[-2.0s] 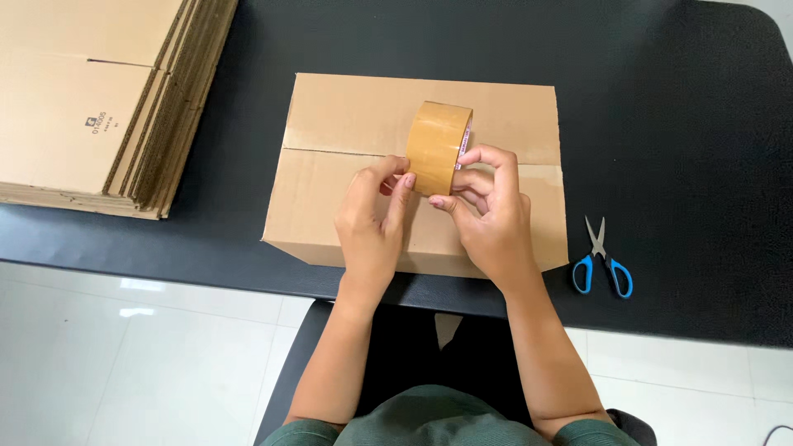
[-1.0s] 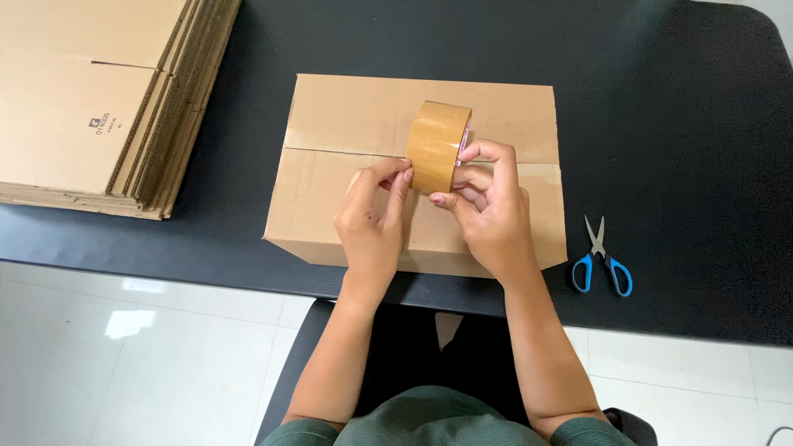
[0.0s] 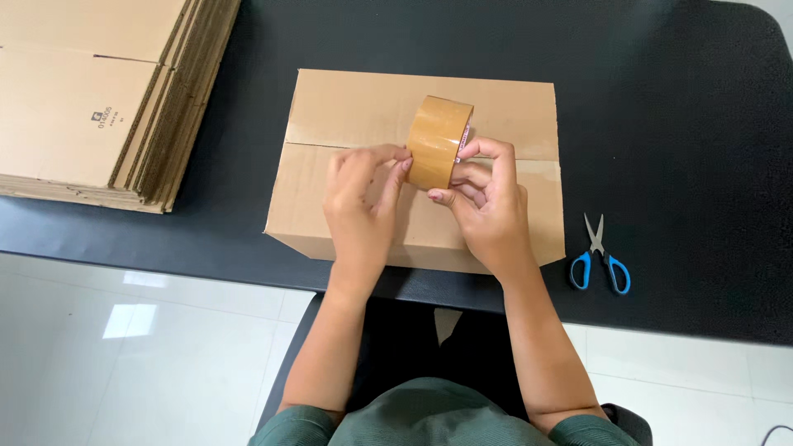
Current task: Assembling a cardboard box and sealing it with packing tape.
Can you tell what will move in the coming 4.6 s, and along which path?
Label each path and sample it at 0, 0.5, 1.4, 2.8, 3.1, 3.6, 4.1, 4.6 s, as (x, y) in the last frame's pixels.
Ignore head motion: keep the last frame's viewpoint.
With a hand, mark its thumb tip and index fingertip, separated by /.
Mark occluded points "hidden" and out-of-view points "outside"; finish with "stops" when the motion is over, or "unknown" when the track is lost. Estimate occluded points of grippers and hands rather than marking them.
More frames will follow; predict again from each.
roll of brown packing tape: (440, 142) (448, 135) (453, 138) (420, 134) (418, 134) (422, 135) (426, 134) (514, 139)
left hand: (408, 160)/(408, 152) (428, 168)/(428, 171) (441, 114)/(437, 124) (260, 145)/(256, 148) (291, 158)/(289, 164) (266, 162)/(258, 143) (333, 179)/(268, 97) (351, 214)/(324, 103)
right hand: (429, 190)/(463, 155) (446, 174)/(478, 143) (419, 163)/(452, 136) (468, 137)/(446, 82) (467, 139)/(445, 84) (465, 142)/(452, 85) (463, 146)/(455, 93) (552, 154)/(544, 104)

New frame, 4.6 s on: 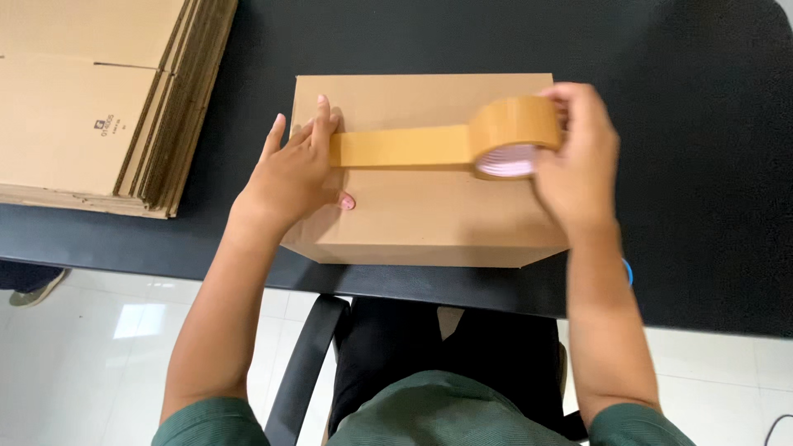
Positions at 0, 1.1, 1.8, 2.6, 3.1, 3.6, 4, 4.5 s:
roll of brown packing tape: (514, 138) (618, 172) (583, 181) (570, 195) (566, 196) (568, 188) (659, 172) (662, 168)
blue-handled scissors: (606, 248) (606, 248) (606, 248) (606, 248) (595, 246) (596, 247) (638, 283) (602, 214)
left hand: (354, 214)/(324, 104) (360, 216)/(341, 99) (585, 227)/(517, 150) (594, 234)/(544, 154) (590, 163)/(558, 142) (584, 185)/(590, 180) (652, 160)/(663, 153) (668, 148)/(669, 148)
right hand: (553, 151)/(544, 101) (630, 159)/(630, 141) (584, 176)/(591, 151) (577, 192)/(577, 171) (591, 260)/(619, 256) (584, 273)/(604, 269) (629, 317)/(609, 292) (601, 223)/(574, 241)

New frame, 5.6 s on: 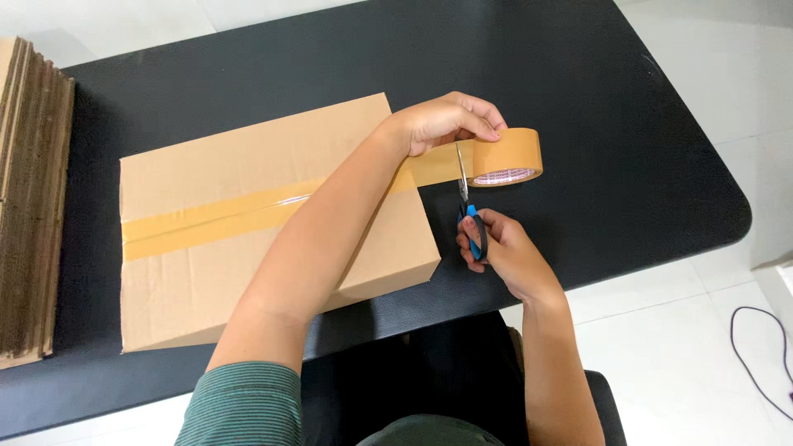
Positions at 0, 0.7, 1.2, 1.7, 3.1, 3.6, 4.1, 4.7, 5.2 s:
roll of brown packing tape: (506, 157) (506, 155) (507, 156) (508, 154) (504, 209) (510, 217) stops
blue-handled scissors: (467, 206) (465, 204) (465, 206) (474, 206) (541, 221) (552, 224) stops
left hand: (502, 140)/(506, 141) (501, 138)/(505, 138) (503, 142)/(505, 141) (499, 142)/(502, 141) (505, 248)/(522, 235) (417, 320)/(421, 286) (356, 245)/(315, 198) (354, 236)/(316, 189) (360, 239)/(318, 190)
right hand: (456, 216)/(456, 235) (462, 212)/(456, 232) (461, 212)/(450, 230) (474, 209)/(463, 233) (548, 223)/(550, 216) (443, 171)/(437, 180) (434, 188)/(431, 196) (421, 174)/(420, 183) (417, 190)/(427, 181)

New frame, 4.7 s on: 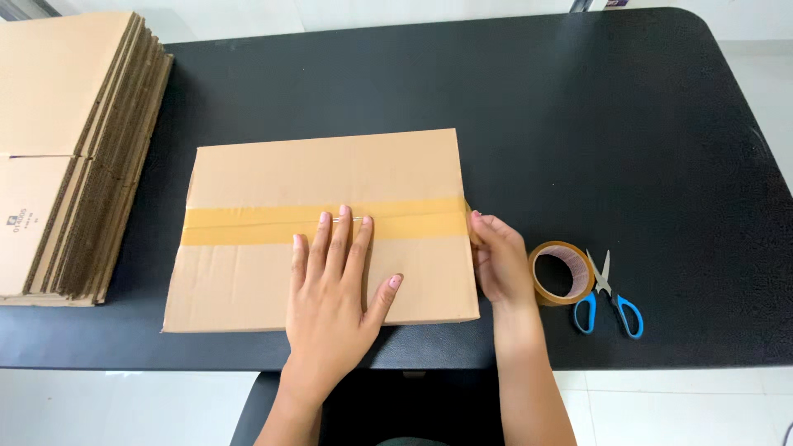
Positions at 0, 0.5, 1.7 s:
assembled cardboard box: (325, 232) (325, 232) (518, 117)
left hand: (396, 277)/(367, 221) (401, 281)/(370, 222) (483, 179)/(502, 127)
right hand: (475, 215)/(472, 224) (468, 231)/(480, 222) (631, 161)/(640, 110)

